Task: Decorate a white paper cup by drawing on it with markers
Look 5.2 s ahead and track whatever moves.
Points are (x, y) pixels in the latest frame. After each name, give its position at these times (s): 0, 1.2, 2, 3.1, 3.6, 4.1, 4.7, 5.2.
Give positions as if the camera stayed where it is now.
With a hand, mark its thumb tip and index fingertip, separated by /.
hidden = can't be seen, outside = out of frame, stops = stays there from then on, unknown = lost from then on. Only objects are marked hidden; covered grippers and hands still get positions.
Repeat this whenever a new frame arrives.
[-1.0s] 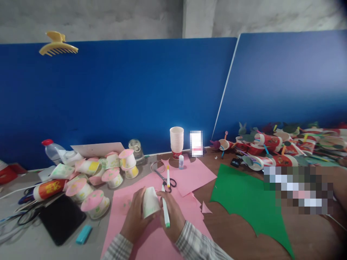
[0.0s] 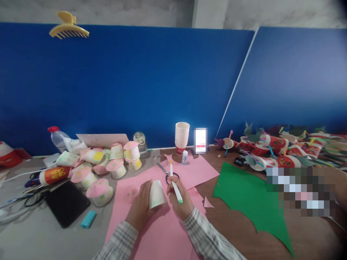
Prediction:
white marker with green end: (177, 192) (168, 207) (175, 191) stops
right hand: (172, 194)/(168, 179) (162, 202)/(156, 190) (172, 188)/(164, 192) (173, 186)/(168, 193) (172, 187)/(168, 196) (171, 188)/(166, 196) (171, 188)/(166, 197) (171, 187)/(168, 198)

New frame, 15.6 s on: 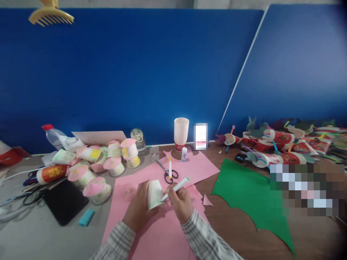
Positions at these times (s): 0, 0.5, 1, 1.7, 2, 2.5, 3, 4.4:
white marker with green end: (175, 189) (175, 189) (176, 188) (183, 185) (179, 186) (177, 188) stops
right hand: (169, 188)/(167, 196) (169, 188)/(167, 195) (170, 187)/(168, 196) (178, 181)/(170, 179) (172, 184)/(168, 189) (169, 188)/(168, 194) (169, 190)/(168, 196) (169, 191)/(167, 198)

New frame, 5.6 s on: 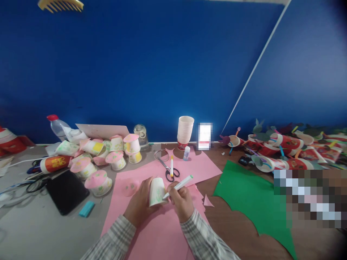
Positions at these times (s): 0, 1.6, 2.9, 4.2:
left hand: (164, 203)/(157, 178) (165, 204)/(156, 177) (165, 204)/(155, 177) (159, 196)/(148, 175)

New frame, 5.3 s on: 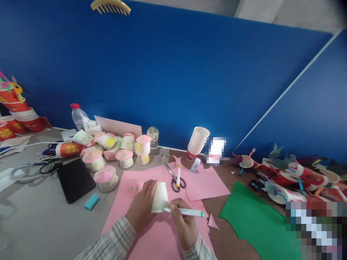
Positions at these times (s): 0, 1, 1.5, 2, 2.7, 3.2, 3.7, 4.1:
white paper cup: (160, 198) (160, 198) (160, 198) (161, 198) (159, 196) (161, 200) (163, 205) (163, 205)
white marker with green end: (184, 212) (188, 211) (187, 208) (185, 203) (192, 191) (190, 191) (188, 190) (185, 188)
left hand: (161, 205)/(159, 180) (163, 206)/(159, 180) (161, 205)/(158, 180) (165, 211)/(154, 176) (159, 205)/(157, 177) (164, 208)/(157, 179) (148, 190)/(145, 172) (143, 183)/(142, 175)
right hand: (173, 204)/(170, 212) (178, 202)/(173, 209) (182, 197)/(180, 186) (177, 197)/(180, 187) (184, 186)/(190, 173) unknown

